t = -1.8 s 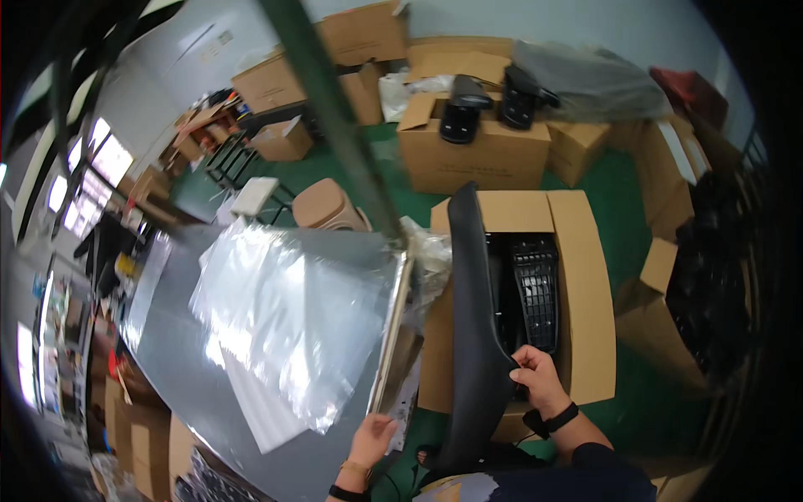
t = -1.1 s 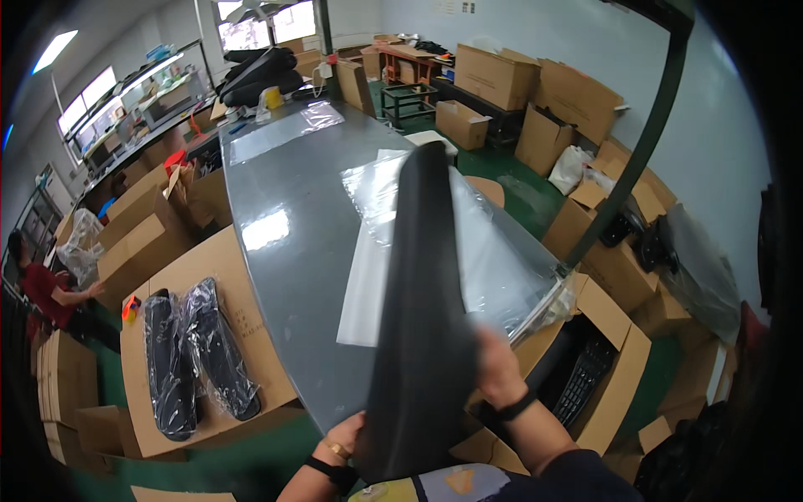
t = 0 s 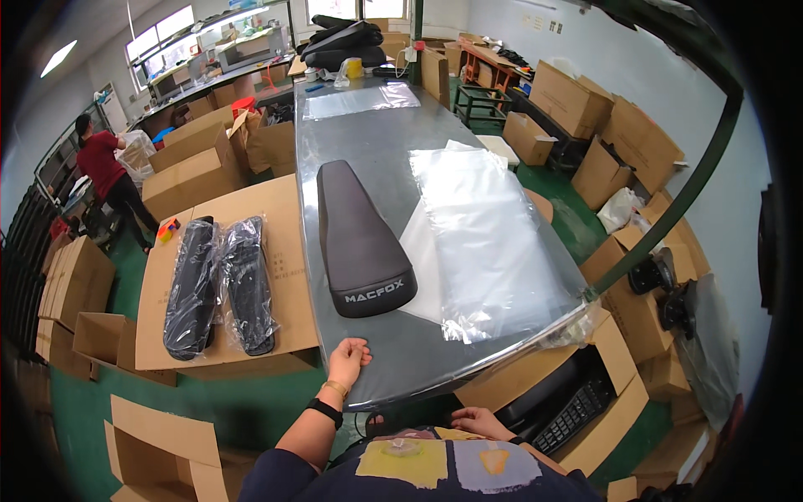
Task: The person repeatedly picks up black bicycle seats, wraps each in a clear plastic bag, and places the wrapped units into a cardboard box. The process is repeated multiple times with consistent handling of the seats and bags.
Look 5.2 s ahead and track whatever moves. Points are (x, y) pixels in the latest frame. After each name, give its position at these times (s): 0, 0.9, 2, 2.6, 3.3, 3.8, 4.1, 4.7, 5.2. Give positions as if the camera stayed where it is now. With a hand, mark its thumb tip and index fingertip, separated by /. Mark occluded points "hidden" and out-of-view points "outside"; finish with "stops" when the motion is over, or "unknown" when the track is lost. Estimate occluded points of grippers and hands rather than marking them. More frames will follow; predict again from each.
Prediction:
black bicycle seat: (361, 241) (357, 238) (359, 237) (323, 228) (359, 304) (515, 375) (588, 366) (561, 364) (567, 363)
left hand: (359, 345)/(364, 343) (390, 276)/(399, 286) (377, 340)/(346, 329) (323, 298)/(292, 274) (261, 369)/(275, 339) (427, 330)/(440, 338) (487, 302)/(484, 292) (497, 315)/(491, 313) (491, 282)/(487, 293)
right hand: (457, 421)/(453, 416) (466, 429)/(462, 423) (460, 424)/(457, 418) (453, 431)/(451, 424) (459, 260)/(469, 200) (559, 363)/(545, 362) (617, 364)/(599, 360) (599, 368)/(580, 367) (606, 370)/(588, 369)

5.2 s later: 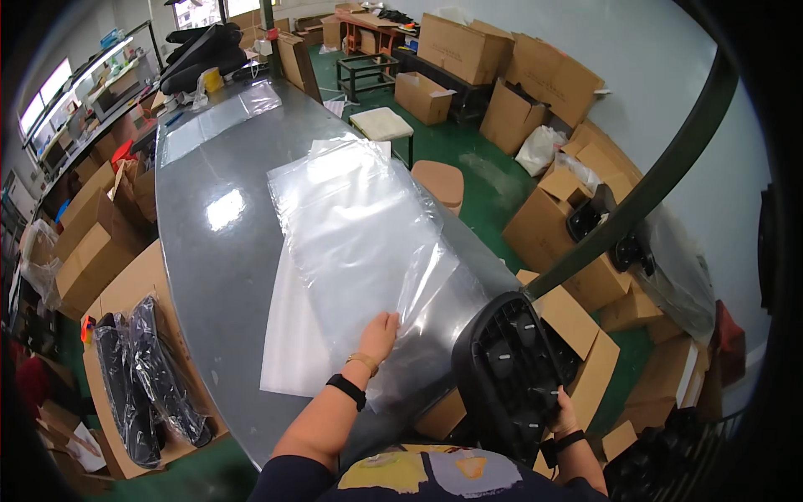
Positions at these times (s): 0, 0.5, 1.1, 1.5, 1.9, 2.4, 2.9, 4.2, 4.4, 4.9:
black bicycle seat: (512, 383) (510, 376) (521, 380) (480, 368) (396, 365) (349, 377) (343, 370) stops
clear plastic bag: (374, 270) (372, 260) (382, 275) (368, 275) (220, 296) (172, 444) (232, 443) (206, 334) (212, 338) (219, 362)
left hand: (397, 317)/(397, 327) (409, 332)/(406, 325) (390, 318)/(384, 316) (324, 305)/(328, 302) (159, 388)/(160, 386) (232, 457)/(235, 455) (207, 458)/(207, 458) (263, 393)/(261, 402) (273, 400)/(275, 408) (281, 400)/(277, 409)
right hand: (560, 385)/(539, 382) (560, 381)/(539, 377) (567, 384)/(547, 381) (528, 361)/(513, 361) (414, 335)/(415, 342) (319, 360)/(317, 337) (266, 389)/(275, 379) (292, 320)/(305, 316) (298, 322)/(306, 316) (298, 294)/(303, 299)

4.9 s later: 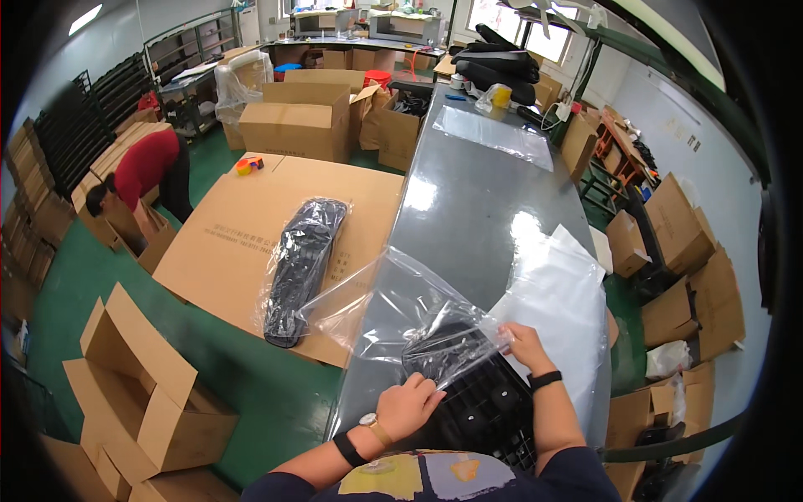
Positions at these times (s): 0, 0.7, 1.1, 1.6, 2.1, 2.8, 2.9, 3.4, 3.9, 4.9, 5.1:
black bicycle seat: (477, 395) (473, 425) (484, 421) (464, 396) (436, 370) (425, 379) (418, 380) (273, 261) (299, 274) (235, 251) (242, 245)
clear plastic bag: (401, 320) (438, 321) (437, 310) (439, 328) (419, 351) (409, 357) (404, 357) (281, 305) (296, 290) (239, 255) (245, 252)
left hand: (443, 394)/(429, 396) (453, 411)/(453, 405) (493, 333)/(494, 332) (483, 379)/(484, 376) (511, 447)/(512, 439) (373, 408)/(400, 379) (397, 430)/(415, 398) (244, 302)/(244, 252) (262, 262)/(266, 264) (222, 290)/(209, 270) (226, 279)/(216, 266)
right hand: (501, 330)/(497, 335) outside (514, 501)/(534, 470) (508, 481)/(510, 463) (499, 460)/(519, 430) (495, 446)/(486, 412) (494, 444)/(482, 407) (325, 369)/(347, 296) (322, 293)/(324, 286) (235, 311)/(249, 289) (230, 391)/(228, 386)

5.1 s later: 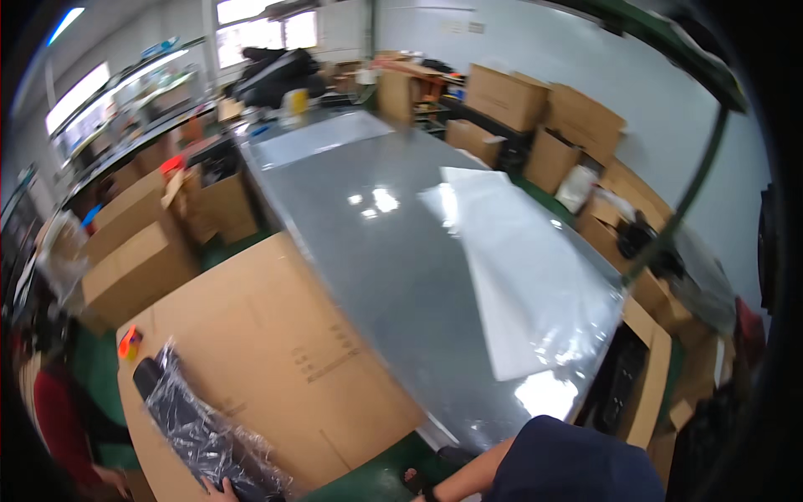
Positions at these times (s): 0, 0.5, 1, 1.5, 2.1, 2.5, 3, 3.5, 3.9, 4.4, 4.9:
clear plastic bag: (211, 437) (213, 442) (215, 447) stops
black bicycle seat: hidden (621, 381) (621, 381) (616, 385) (613, 389) (609, 393) (600, 402) (622, 444) (544, 322) (474, 347) (462, 303)
left hand: (228, 477)/(205, 473) (453, 422)/(430, 397) (549, 420)/(553, 379) (546, 424)/(548, 386) (569, 407)/(572, 369) (542, 451)/(544, 423) (543, 421)/(585, 388) (486, 501)/outside outside/(470, 490) (427, 392)/(434, 375) (471, 444)/(462, 438)
right hand: outside (590, 399)/(575, 397) (580, 446)/(581, 443) (591, 427)/(593, 422) (620, 410)/(622, 404) (629, 446)/(638, 429) (646, 472)/(637, 460) unknown

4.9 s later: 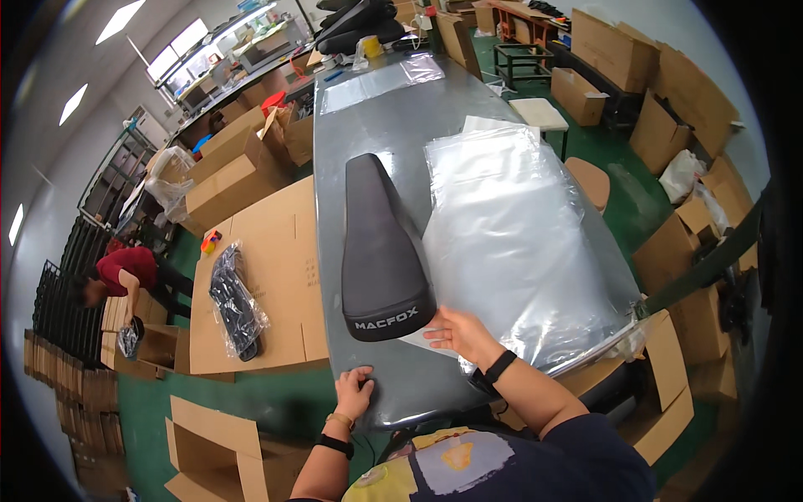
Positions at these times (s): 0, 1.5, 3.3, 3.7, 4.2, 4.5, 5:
black bicycle seat: (381, 251) (384, 247) (609, 407) (609, 373) (533, 333) (491, 311) (421, 331)
clear plastic bag: (521, 251) (521, 251) (515, 250) (509, 257) (380, 215) (246, 296) (294, 323)
left hand: (372, 382)/(369, 372) (377, 322)/(346, 292) (510, 325)/(501, 317) (482, 272)/(478, 288) (310, 258)/(316, 261) (191, 344)/(199, 341) (344, 330)/(344, 333)
right hand: (443, 306)/(429, 318) (483, 372)/(478, 369) (638, 429)/(619, 417) (646, 390)/(625, 382) (591, 328)/(578, 334) (527, 291)/(534, 300) (415, 306)/(415, 300)

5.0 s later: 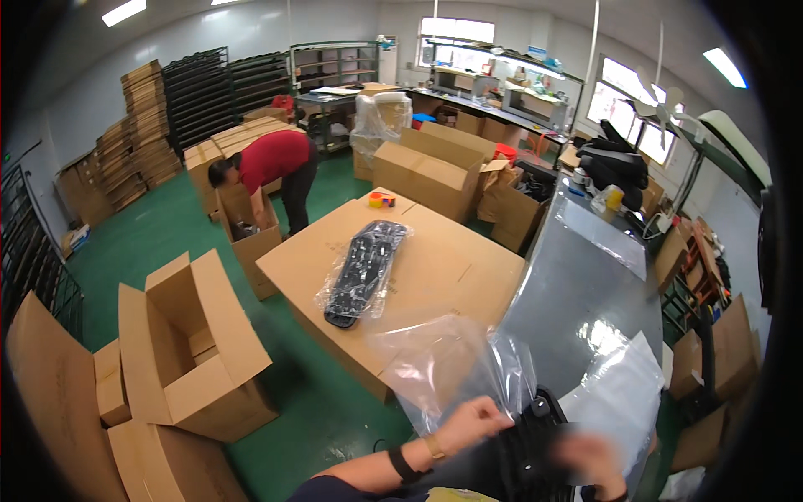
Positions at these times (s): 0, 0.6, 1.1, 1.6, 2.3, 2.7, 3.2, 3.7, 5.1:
black bicycle seat: (533, 458) (536, 459) (536, 459) (536, 459) (536, 459) (536, 459) (545, 457) (546, 465) (514, 422)
clear plastic bag: (452, 370) (494, 403) (498, 404) (518, 355) (489, 376) (493, 394) (517, 394) (517, 400) (518, 371)
left hand: (505, 421)/(498, 421) (469, 385)/(473, 391) (509, 423)/(502, 428) (456, 351)/(460, 361) (488, 429)/(472, 432) (503, 439)/(496, 439) (519, 467)/(520, 462) (525, 475)/(528, 467) (568, 423)/(568, 422)
right hand: (568, 447)/(562, 441) (557, 430)/(568, 435) (554, 383)/(559, 375) (574, 357)/(578, 366) (548, 407)/(544, 405) (571, 411)/(567, 416) (591, 501)/outside outside (537, 489)/(536, 484)

